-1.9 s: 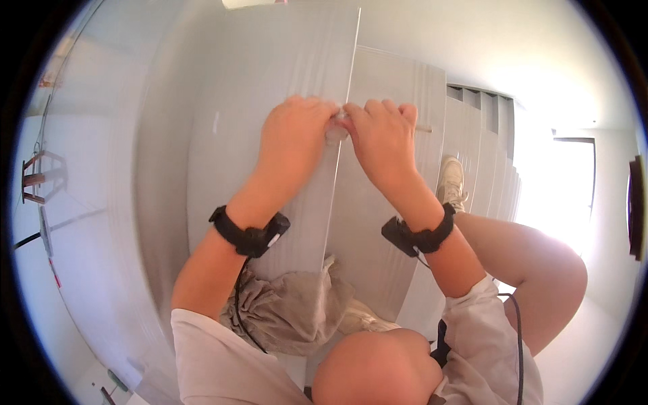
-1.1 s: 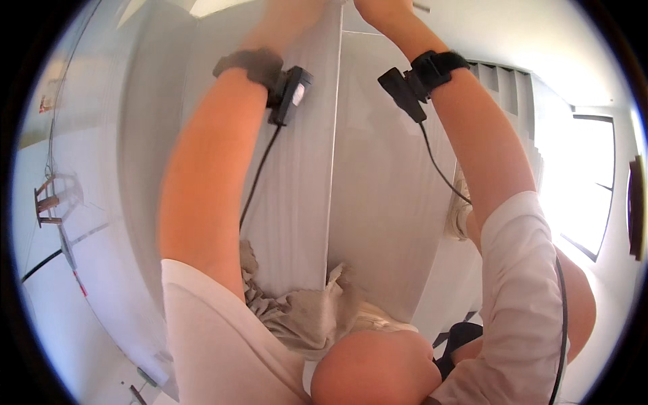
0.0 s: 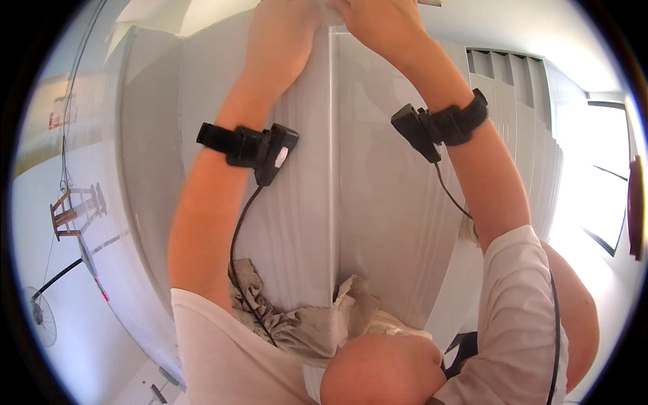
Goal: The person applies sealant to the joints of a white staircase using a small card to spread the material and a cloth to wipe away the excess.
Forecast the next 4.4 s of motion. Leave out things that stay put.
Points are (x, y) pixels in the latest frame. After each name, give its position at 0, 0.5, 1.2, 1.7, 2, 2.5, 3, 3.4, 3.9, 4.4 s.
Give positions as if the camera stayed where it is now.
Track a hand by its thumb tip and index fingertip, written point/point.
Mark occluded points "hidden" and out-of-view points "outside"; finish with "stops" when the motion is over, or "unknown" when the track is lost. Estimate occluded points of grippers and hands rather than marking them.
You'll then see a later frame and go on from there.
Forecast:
dirty beige cloth: (304, 324) (304, 324) (309, 324) (288, 263) (264, 211) (277, 213) stops
small card-like sealant scraper: (330, 14) (338, 4) hidden (373, 12) (369, 15) (360, 26) (356, 24) (357, 23) (346, 22) (355, 18)
left hand: (318, 17)/outside (260, 146)/(261, 103) (337, 285)/(314, 230) (273, 206)/(255, 155) (213, 157)/(211, 125) (177, 131)/(193, 100) (346, 57)/(351, 11) (344, 41)/(347, 5) (331, 75)/(327, 32) (357, 72)/(342, 14)

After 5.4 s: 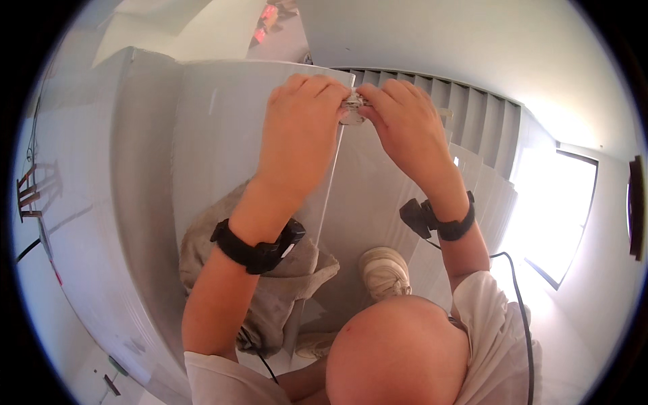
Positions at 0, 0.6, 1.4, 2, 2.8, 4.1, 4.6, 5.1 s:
small card-like sealant scraper: (352, 106) (347, 99) (349, 105) (353, 108) (331, 148) (335, 151) (337, 136) (338, 152)
left hand: (338, 112)/(347, 92) (335, 90)/(341, 84) (341, 105)/(344, 95) (340, 112)/(340, 103) (318, 146)/(314, 137) (321, 154)/(326, 131) (329, 144)/(337, 128) (323, 155)/(335, 130)
right hand: (362, 112)/(365, 95) (359, 99)/(360, 84) (353, 110)/(362, 96) (359, 117)/(364, 95) (336, 176)/(341, 141) (356, 198)/(353, 165) (359, 185)/(356, 154) (361, 191)/(358, 160)

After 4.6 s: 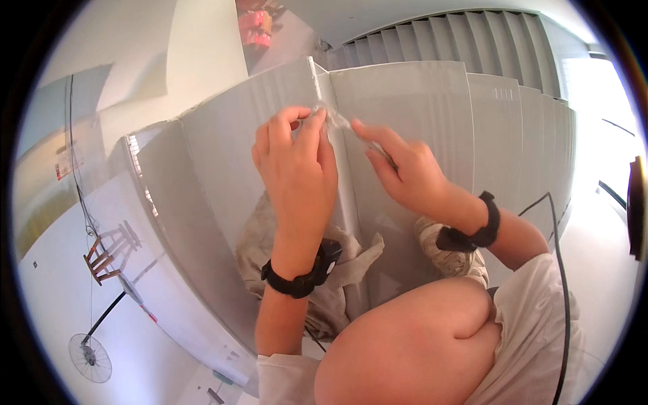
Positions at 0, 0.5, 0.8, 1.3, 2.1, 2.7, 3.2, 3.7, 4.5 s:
small card-like sealant scraper: (332, 118) (337, 134) (337, 139) (321, 114) (321, 129) (335, 135) (334, 128) (332, 116) (329, 103)
left hand: (322, 132)/(321, 114) (321, 144)/(320, 116) (323, 142)/(317, 116) (322, 144)/(312, 112) (320, 169)/(307, 131) (341, 174)/(332, 133) (347, 176)/(334, 136) (343, 165)/(328, 126) (334, 149)/(322, 112)
right hand: (376, 158)/(359, 128) (378, 164)/(360, 135) (378, 173)/(358, 146) (366, 176)/(335, 139) (362, 188)/(338, 153) (368, 189)/(350, 150) (366, 170)/(348, 133) (360, 156)/(343, 124) (353, 141)/(340, 113)

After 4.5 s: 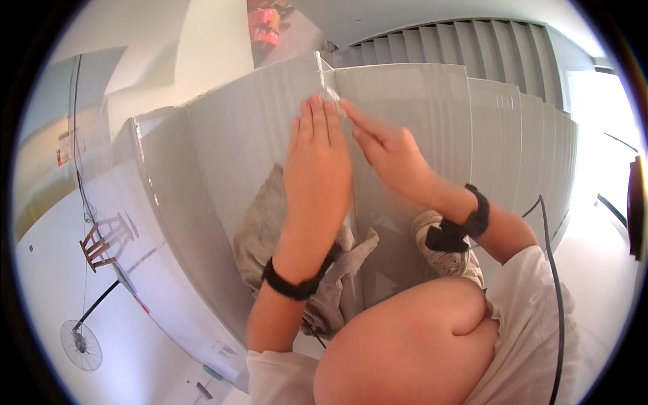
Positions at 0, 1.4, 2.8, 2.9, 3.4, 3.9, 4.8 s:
dirty beige cloth: (271, 243) (274, 266) (293, 227) stops
small card-like sealant scraper: (333, 98) (371, 79) (389, 81) (388, 83) (367, 103) (363, 138) (353, 122)
left hand: (336, 142)/(326, 105) (334, 218)/(297, 182) (344, 192)/(321, 152) (347, 203)/(323, 163) (351, 211)/(324, 170) (351, 214)/(325, 172) unknown
right hand: (355, 135)/(344, 108) (396, 117)/(389, 87) (394, 124)/(391, 95) (388, 127)/(385, 101) (371, 130)/(372, 112) (368, 150)/(356, 122) (361, 132)/(348, 114)

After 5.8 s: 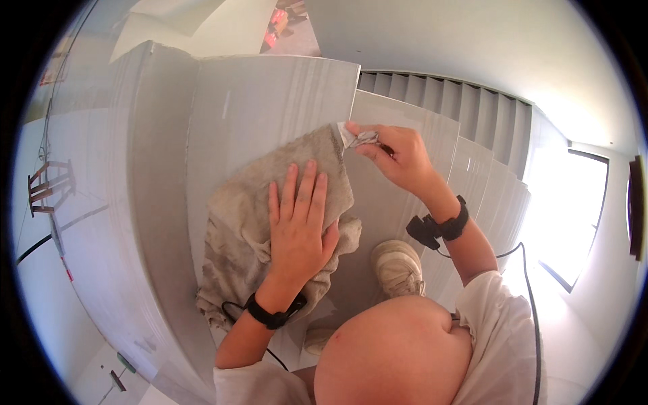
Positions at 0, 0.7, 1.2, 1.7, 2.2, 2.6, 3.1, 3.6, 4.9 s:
dirty beige cloth: (271, 225) (270, 216) (274, 201) stops
small card-like sealant scraper: (355, 138) (359, 139) (364, 100) (357, 116) (373, 79) (357, 100) (349, 107) (351, 94) (375, 107)
left hand: (331, 222)/(321, 173) (340, 211)/(336, 159) (337, 196)/(325, 144) (338, 196)/(328, 143) unknown
right hand: (366, 135)/(377, 137) (358, 136)/(359, 132) (356, 114)/(350, 97) (359, 116)/(354, 99) (372, 101)/(368, 90) (370, 102)/(363, 86) (364, 102)/(355, 84) (359, 95)/(377, 91) (365, 109)/(356, 90)

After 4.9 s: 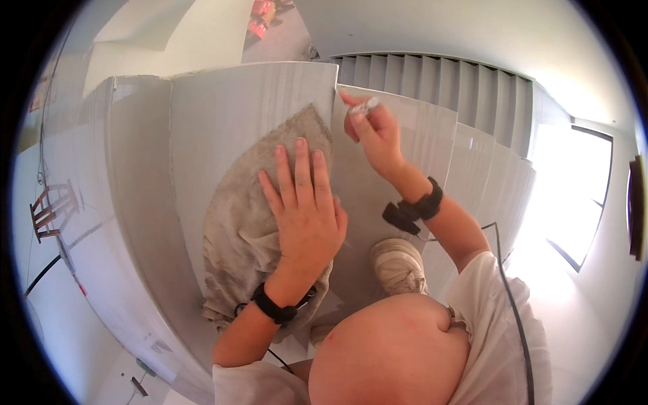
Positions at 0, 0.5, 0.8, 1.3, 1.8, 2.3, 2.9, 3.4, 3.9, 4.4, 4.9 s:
dirty beige cloth: (263, 218) (263, 218) (263, 218) (263, 218) (277, 202) (256, 183) (242, 199) (254, 181) (270, 197) (274, 211) (278, 209)
small card-like sealant scraper: (361, 106) (366, 91) (359, 81) (363, 81) (402, 79) (411, 92) (431, 99) (402, 108) (380, 111) (324, 123) (332, 84)
right hand: (350, 110)/(340, 89) (354, 98)/(339, 81) (350, 89)/(338, 72) (355, 92)/(346, 77) (388, 86)/(381, 72) (399, 96)/(391, 80) (421, 105)/(413, 105) (396, 115)/(386, 103) (370, 118)/(361, 104) (322, 134)/(316, 108) (328, 100)/(321, 79)

